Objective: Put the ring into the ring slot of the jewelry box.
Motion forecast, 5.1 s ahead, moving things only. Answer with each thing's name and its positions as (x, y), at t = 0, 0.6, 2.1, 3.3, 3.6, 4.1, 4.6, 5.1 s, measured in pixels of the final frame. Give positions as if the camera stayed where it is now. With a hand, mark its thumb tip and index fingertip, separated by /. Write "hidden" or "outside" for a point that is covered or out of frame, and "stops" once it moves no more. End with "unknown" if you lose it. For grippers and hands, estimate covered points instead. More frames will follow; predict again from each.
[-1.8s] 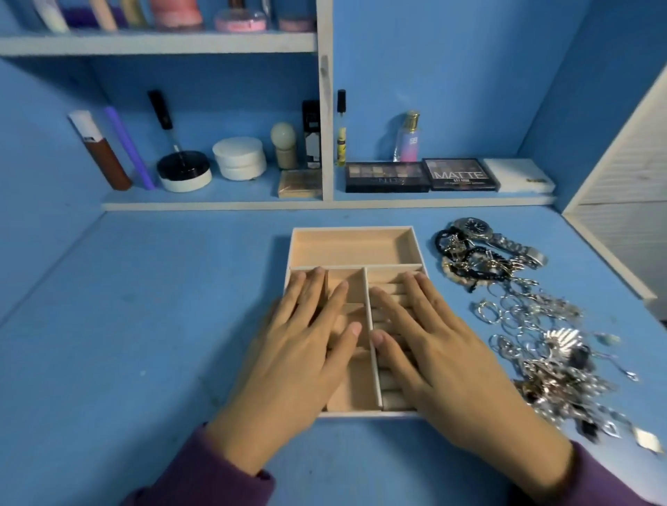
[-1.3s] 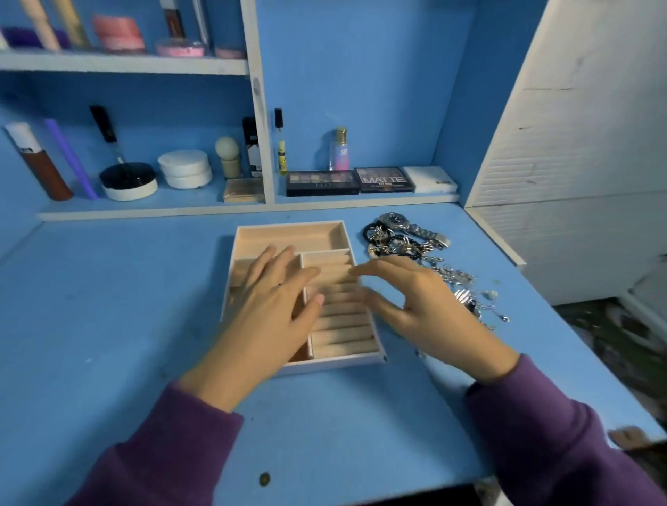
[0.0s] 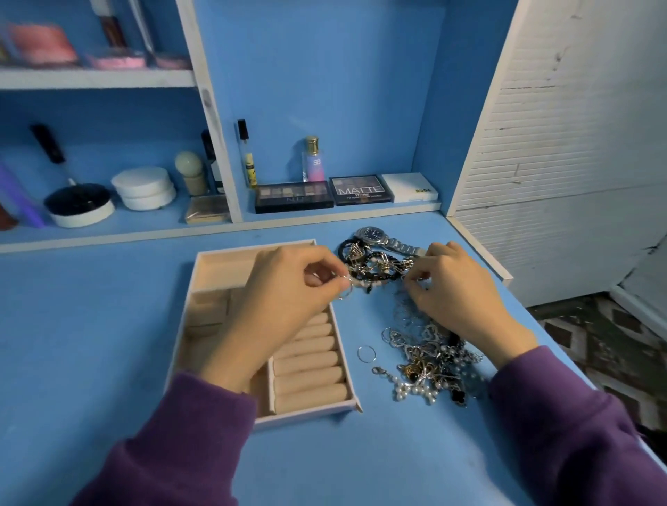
silver ring with raised setting: (343, 288) (286, 282) (288, 290) (291, 291) (288, 289) (288, 289) (288, 289) hidden
ornate gold ring: (406, 276) (306, 282) (302, 289) (309, 288) stops
thin silver ring: hidden hidden hidden hidden hidden hidden (402, 310) (359, 297)
left hand: (352, 281)/(353, 280) (293, 281)/(300, 275) (291, 285)/(298, 271) (288, 282)/(297, 270) (288, 277)/(298, 256) (402, 284)/(409, 277) (410, 312)/(406, 300) (368, 293)/(368, 291)
right hand: (409, 271)/(406, 275) (309, 277)/(313, 282) (307, 284)/(298, 286) (369, 271)/(352, 274) (411, 261)/(392, 263) (424, 288)/(415, 280) (420, 302)/(419, 296) (419, 287)/(413, 285)

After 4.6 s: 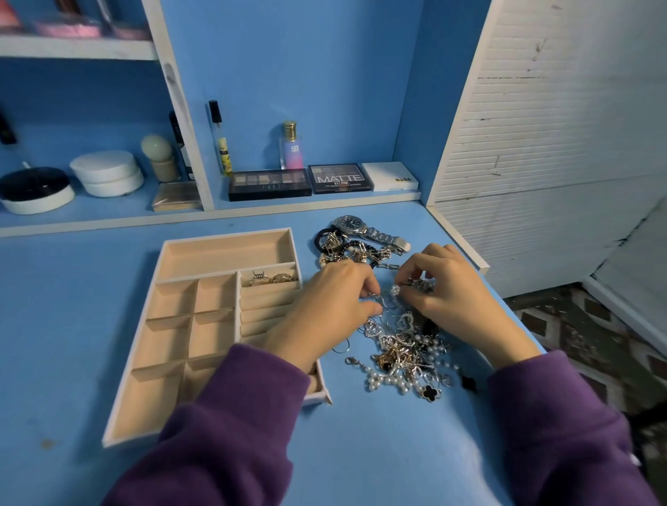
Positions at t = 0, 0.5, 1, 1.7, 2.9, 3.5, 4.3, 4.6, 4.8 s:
thin silver ring: (378, 299) (331, 286) (327, 293) (323, 292) (319, 290) (318, 291) (251, 272) (251, 283) (250, 296)
thin silver ring: hidden hidden hidden hidden hidden (363, 291) (321, 274) (266, 282) (265, 296)
left hand: (386, 301)/(382, 289) (342, 282)/(342, 279) (338, 284)/(337, 283) (335, 281)/(333, 282) (331, 281)/(330, 281) (331, 280)/(330, 281) (266, 264)/(265, 263) (255, 280)/(262, 280) (260, 293)/(265, 293)
right hand: (397, 291)/(396, 285) (395, 275)/(389, 273) (408, 270)/(401, 259) (375, 293)/(379, 294) (359, 295)/(365, 283) (359, 292)/(362, 278) (327, 280)/(325, 270) (271, 289)/(273, 287) (270, 300)/(277, 300)

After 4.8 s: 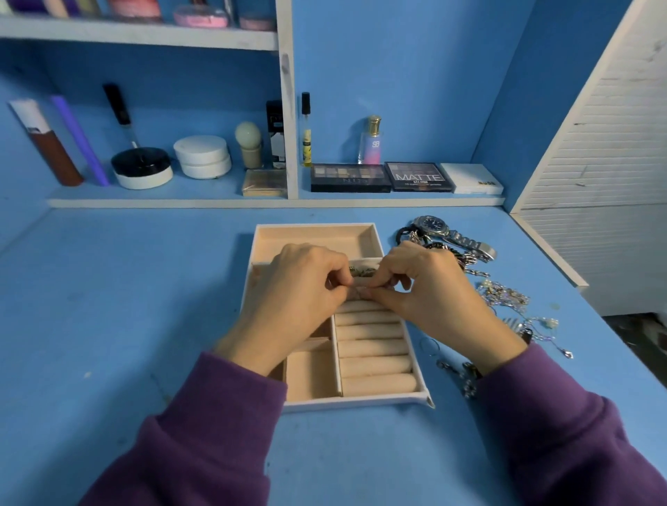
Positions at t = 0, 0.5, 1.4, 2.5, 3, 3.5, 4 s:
thin silver band ring: (429, 346) (429, 346) (429, 346) (439, 341) (375, 278) (351, 291) (353, 300)
thin silver ring: hidden hidden hidden (439, 301) (425, 297) (383, 276) (379, 293)
left hand: (354, 285)/(360, 286) (354, 292)/(361, 288) (370, 280)/(375, 268) (459, 345)/(452, 326) (382, 284)/(384, 278) (356, 294)/(356, 293) (360, 302)/(361, 303)
right hand: (361, 293)/(370, 294) (374, 294)/(366, 290) (436, 270)/(424, 261) (422, 307)/(432, 300) (424, 299)/(422, 296) (391, 278)/(391, 282) (390, 291)/(381, 295)

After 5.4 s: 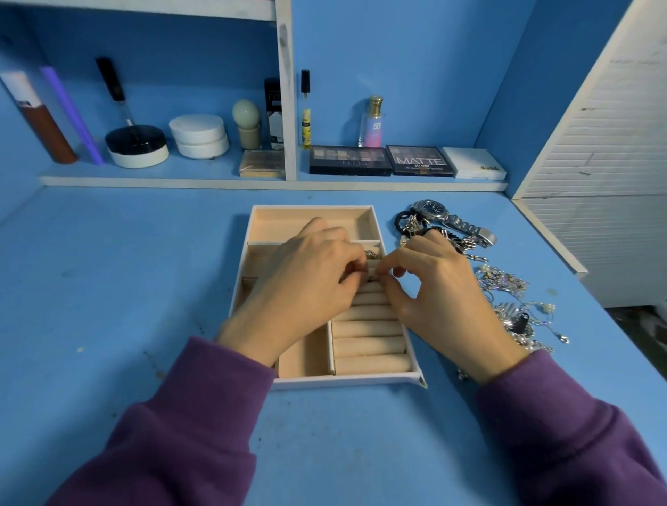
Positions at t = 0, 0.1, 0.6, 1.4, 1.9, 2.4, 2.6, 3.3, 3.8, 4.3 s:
thin silver ring: hidden hidden hidden hidden hidden (462, 289) (455, 275) (452, 273) (454, 267) (427, 269)
thin silver ring: hidden hidden hidden hidden hidden hidden hidden (469, 298) (476, 269) (473, 264)
left hand: (369, 264)/(369, 265) (368, 262)/(369, 262) (365, 262)/(364, 263) (404, 257)/(409, 257) (484, 294)/(465, 277) (472, 296)/(471, 284) (460, 280)/(461, 270) (461, 279)/(461, 271) (458, 268)/(457, 265) (446, 282)/(427, 279)
right hand: (388, 274)/(381, 275) (389, 273)/(381, 277) (388, 277)/(382, 281) (499, 245)/(483, 245) (491, 279)/(500, 288) (482, 282)/(479, 275) (477, 287)/(475, 282) (459, 302)/(464, 295) (481, 271)/(470, 265) (479, 268)/(469, 259)

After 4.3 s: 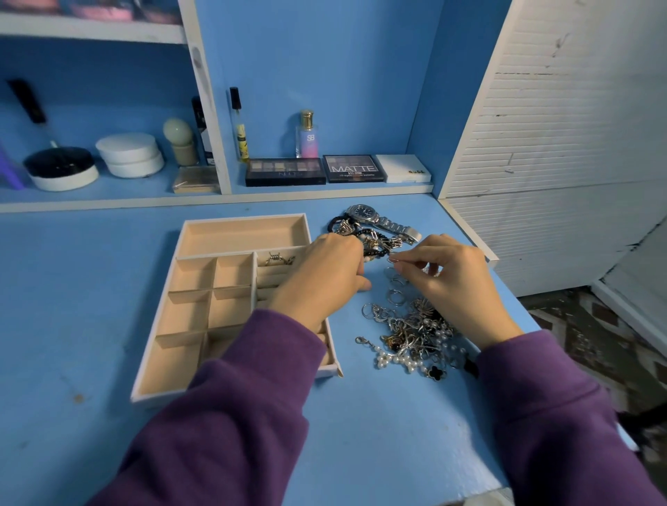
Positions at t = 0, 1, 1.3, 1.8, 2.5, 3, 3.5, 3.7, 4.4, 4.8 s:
thin silver ring: (349, 268) (291, 278) (288, 283) (291, 288) (289, 290) hidden hidden hidden hidden hidden
thin silver ring: (393, 261) (306, 276) (305, 281) (302, 288) (304, 288) hidden hidden hidden hidden hidden
thin silver ring: hidden hidden hidden hidden hidden hidden hidden hidden (390, 281) (374, 266)
left hand: (372, 279)/(356, 278) (288, 274)/(297, 271) (289, 276)/(298, 272) (291, 281)/(302, 277) (289, 282)/(297, 286) (284, 277)/(296, 275) (300, 255)/(315, 246) (368, 267)/(379, 258) (393, 280)/(393, 280) (381, 263)/(378, 263)
right hand: (398, 264)/(389, 256) (312, 279)/(303, 275) (312, 280)/(305, 281) (310, 285)/(299, 281) (312, 285)/(308, 289) (321, 273)/(312, 275) (396, 244)/(388, 248) (414, 254)/(397, 255) (415, 259)/(397, 255) (390, 273)/(389, 253)

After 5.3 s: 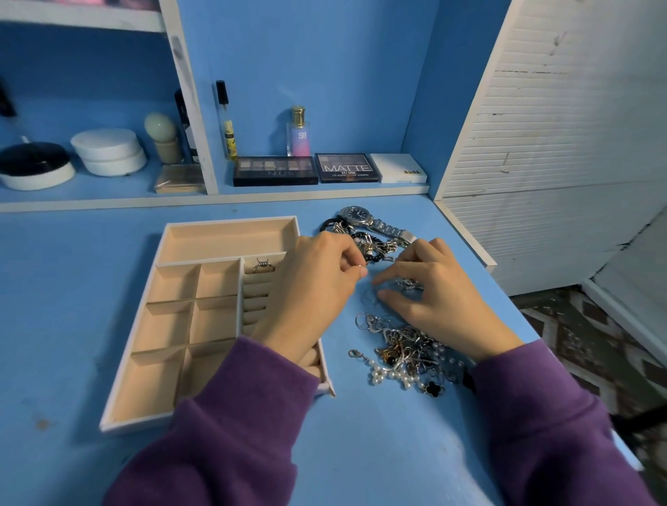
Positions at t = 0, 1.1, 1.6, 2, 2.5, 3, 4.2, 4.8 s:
thin silver ring: (363, 267) (309, 266) (259, 307) (258, 314) (254, 315) (256, 317) hidden hidden
thin silver ring: (375, 289) (357, 277) (273, 307) (278, 312) (275, 312) (271, 314) hidden hidden
left hand: (370, 263)/(366, 265) (317, 263)/(312, 265) (264, 310)/(263, 311) (261, 310)/(265, 313) (257, 309)/(265, 309) (259, 314)/(261, 321) (334, 281)/(343, 280) (374, 318)/(376, 309)
right hand: (375, 291)/(370, 282) (355, 281)/(361, 280) (281, 305)/(282, 306) (290, 306)/(289, 310) (285, 312)/(284, 316) (279, 314)/(270, 317) (385, 257)/(364, 258) (393, 268)/(372, 270)

